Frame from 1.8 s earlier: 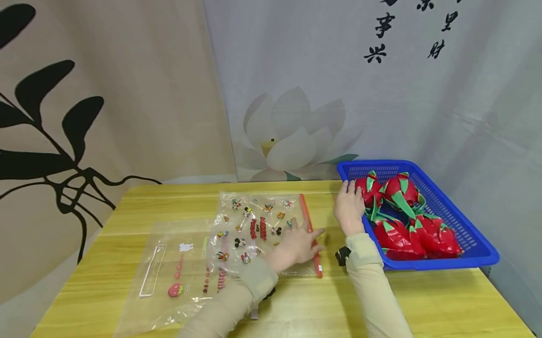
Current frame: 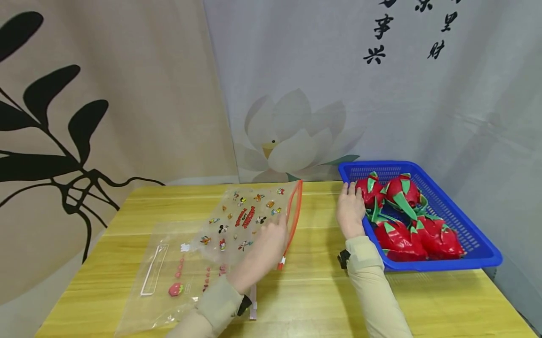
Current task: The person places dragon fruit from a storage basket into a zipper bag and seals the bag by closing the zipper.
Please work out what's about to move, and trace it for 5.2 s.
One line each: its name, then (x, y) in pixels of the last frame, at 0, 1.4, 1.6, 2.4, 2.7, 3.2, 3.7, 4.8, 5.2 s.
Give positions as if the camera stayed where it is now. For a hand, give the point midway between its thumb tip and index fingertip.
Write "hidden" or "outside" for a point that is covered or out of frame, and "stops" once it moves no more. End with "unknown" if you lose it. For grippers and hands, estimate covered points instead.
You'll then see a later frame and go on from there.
clear cartoon-print bag with red zipper: (247, 223) (251, 214) (254, 209) (266, 199) (253, 199) (266, 201) (252, 202) (269, 200) (271, 201)
left hand: (281, 226) (267, 222) (258, 220) (231, 182) (219, 166) (245, 178) (231, 166) (245, 177) (247, 179)
right hand: (342, 190) (281, 209) (283, 209) (281, 216) (280, 224) (276, 223) (279, 233) (384, 168) (392, 185)

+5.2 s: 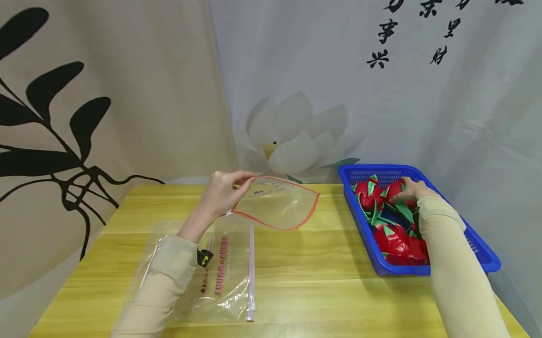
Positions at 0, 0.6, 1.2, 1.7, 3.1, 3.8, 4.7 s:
clear cartoon-print bag with red zipper: (273, 202) (274, 202) (274, 201) (273, 201) (262, 199) (254, 203) (263, 206)
red toy dragon fruit: (401, 193) (400, 193) (403, 185) (392, 164) (296, 184) (273, 201) (266, 211)
right hand: (392, 188) (391, 191) (395, 182) (386, 164) (299, 197) (277, 219) (270, 226)

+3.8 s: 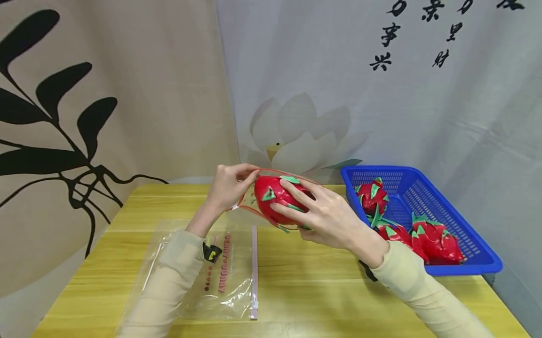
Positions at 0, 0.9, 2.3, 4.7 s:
red toy dragon fruit: (279, 199) (272, 208) (272, 214) (253, 218)
left hand: (255, 173) (259, 172) (246, 167) (226, 170)
right hand: (281, 218) (273, 225) (285, 206) (360, 188)

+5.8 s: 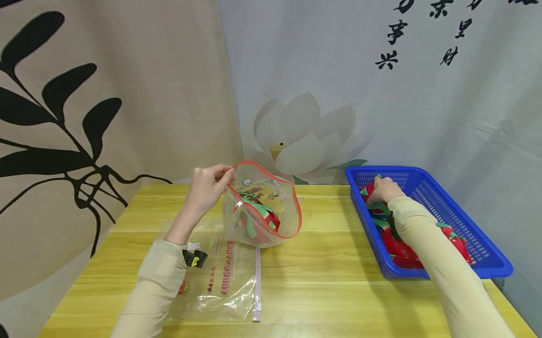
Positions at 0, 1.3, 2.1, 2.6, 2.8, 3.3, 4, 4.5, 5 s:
clear cartoon-print bag with red zipper: (263, 205) (265, 206) (260, 213) (256, 221) (255, 221) (257, 220) (253, 222) (252, 217) (255, 218)
red toy dragon fruit: (257, 219) (260, 220) (260, 224) (262, 226) (261, 226) (260, 227) (259, 230) (258, 232) (260, 238)
red toy dragon fruit: (376, 193) (347, 159) (295, 178) (275, 195) (278, 194) (276, 188) (266, 207) (275, 201) (268, 207)
right hand: (367, 193) (346, 167) (298, 192) (275, 209) (275, 207) (277, 201) (268, 219) (271, 215) (266, 220)

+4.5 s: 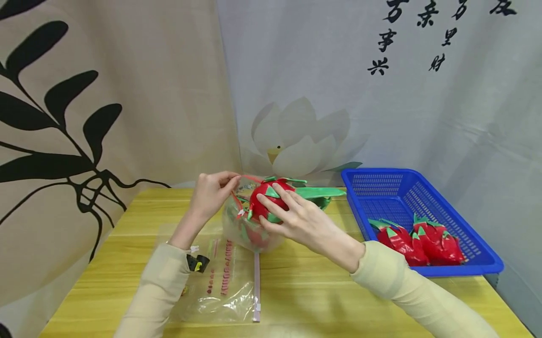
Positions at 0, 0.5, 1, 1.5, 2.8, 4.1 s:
clear cartoon-print bag with red zipper: (250, 218) (253, 219) (254, 219) (258, 220) (262, 212) (271, 205)
red toy dragon fruit: (257, 233) (258, 238) (257, 235) hidden (260, 233) (277, 224)
red toy dragon fruit: (273, 202) (265, 207) (272, 199) (254, 206) (250, 204) (259, 207)
left hand: (236, 178) (236, 176) (236, 189) (229, 192) (223, 185) (232, 185)
right hand: (269, 216) (264, 220) (271, 210) (253, 218) (291, 188) (306, 168)

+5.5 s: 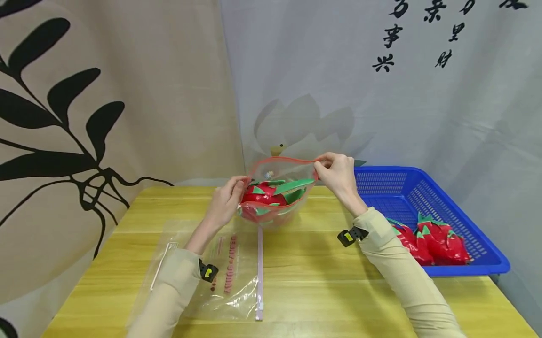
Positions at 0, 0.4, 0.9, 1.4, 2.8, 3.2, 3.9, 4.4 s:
clear cartoon-print bag with red zipper: (275, 192) (278, 193) (278, 194) (281, 195) (268, 204) (271, 203) (280, 201) (282, 216)
red toy dragon fruit: (275, 212) (278, 213) (281, 214) (283, 212) (258, 236) (263, 230) hidden hidden
red toy dragon fruit: (264, 198) (268, 201) (266, 199) (267, 195) (257, 202) (261, 195) (272, 202) (274, 220)
left hand: (245, 180) (251, 203) (242, 202) (240, 197) (238, 176) (228, 169) (236, 199) (234, 231)
right hand: (311, 162) (311, 164) (312, 176) (321, 173) (311, 177) (316, 169) (334, 187) (337, 218)

